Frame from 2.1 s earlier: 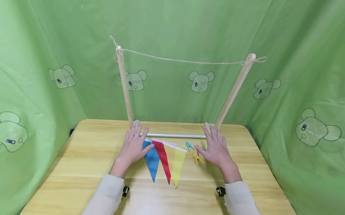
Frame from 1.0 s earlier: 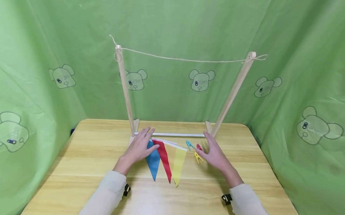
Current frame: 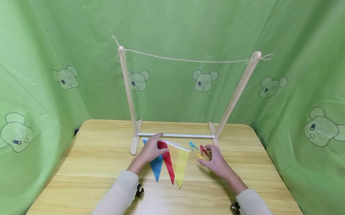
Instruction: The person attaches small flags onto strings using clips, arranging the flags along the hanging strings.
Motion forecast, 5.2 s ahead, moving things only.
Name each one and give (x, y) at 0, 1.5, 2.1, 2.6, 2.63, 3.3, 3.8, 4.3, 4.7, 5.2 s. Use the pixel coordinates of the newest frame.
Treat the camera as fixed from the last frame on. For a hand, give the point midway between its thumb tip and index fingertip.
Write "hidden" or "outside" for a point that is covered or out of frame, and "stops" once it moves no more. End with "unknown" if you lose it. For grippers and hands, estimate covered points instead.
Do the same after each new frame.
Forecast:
left hand: (175, 140) (178, 143) (178, 143) (178, 144) stops
right hand: (210, 152) (209, 161) stops

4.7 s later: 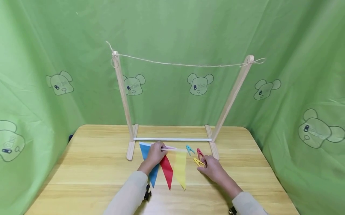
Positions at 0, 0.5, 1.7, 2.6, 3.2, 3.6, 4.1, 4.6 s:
yellow triangular flag: (178, 164) (178, 162) (178, 161) (175, 159) (173, 156) (172, 154) (171, 151) (171, 148)
yellow clothespin: (199, 162) (199, 163) (200, 161) (202, 155) (202, 150) (203, 145) (204, 141) (206, 136)
left hand: (175, 151) (175, 150) (174, 148) (174, 146) (175, 142) (175, 141) (174, 139) (175, 137)
right hand: (207, 165) (208, 165) (210, 163) (211, 157) (211, 151) (212, 147) (213, 142) (215, 137)

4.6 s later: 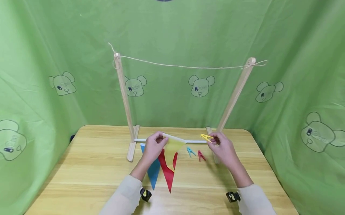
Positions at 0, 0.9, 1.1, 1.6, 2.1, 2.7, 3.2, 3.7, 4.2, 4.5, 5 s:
yellow triangular flag: (172, 149) (173, 141) (174, 139) (175, 137) (175, 134) (179, 129) (183, 125) (187, 122) (191, 119) (193, 116) (195, 111)
yellow clothespin: (207, 138) (208, 129) (208, 128) (208, 125) (209, 120) (211, 116) (214, 111) (217, 106) (220, 101) (222, 96) (225, 88)
left hand: (176, 138) (176, 131) (176, 129) (178, 127) (179, 123) (182, 119) (185, 114) (189, 111) (193, 107) (195, 104) (195, 99)
right hand: (216, 139) (217, 131) (218, 130) (218, 126) (219, 122) (221, 118) (224, 112) (227, 108) (230, 102) (233, 97) (236, 89)

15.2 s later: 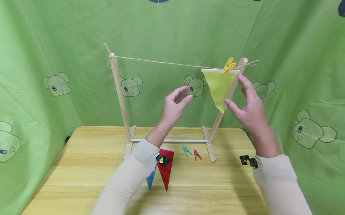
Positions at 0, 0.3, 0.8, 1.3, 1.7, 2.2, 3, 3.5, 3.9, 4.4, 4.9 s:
left hand: (199, 91) (195, 96) (182, 107) (181, 119) (178, 127) (168, 133) (161, 141) (162, 144) (161, 144) (161, 145) (162, 147)
right hand: (239, 89) (238, 98) (231, 109) (221, 119) (216, 126) (211, 134) (206, 143) (204, 150) (204, 153) (203, 156) (203, 157)

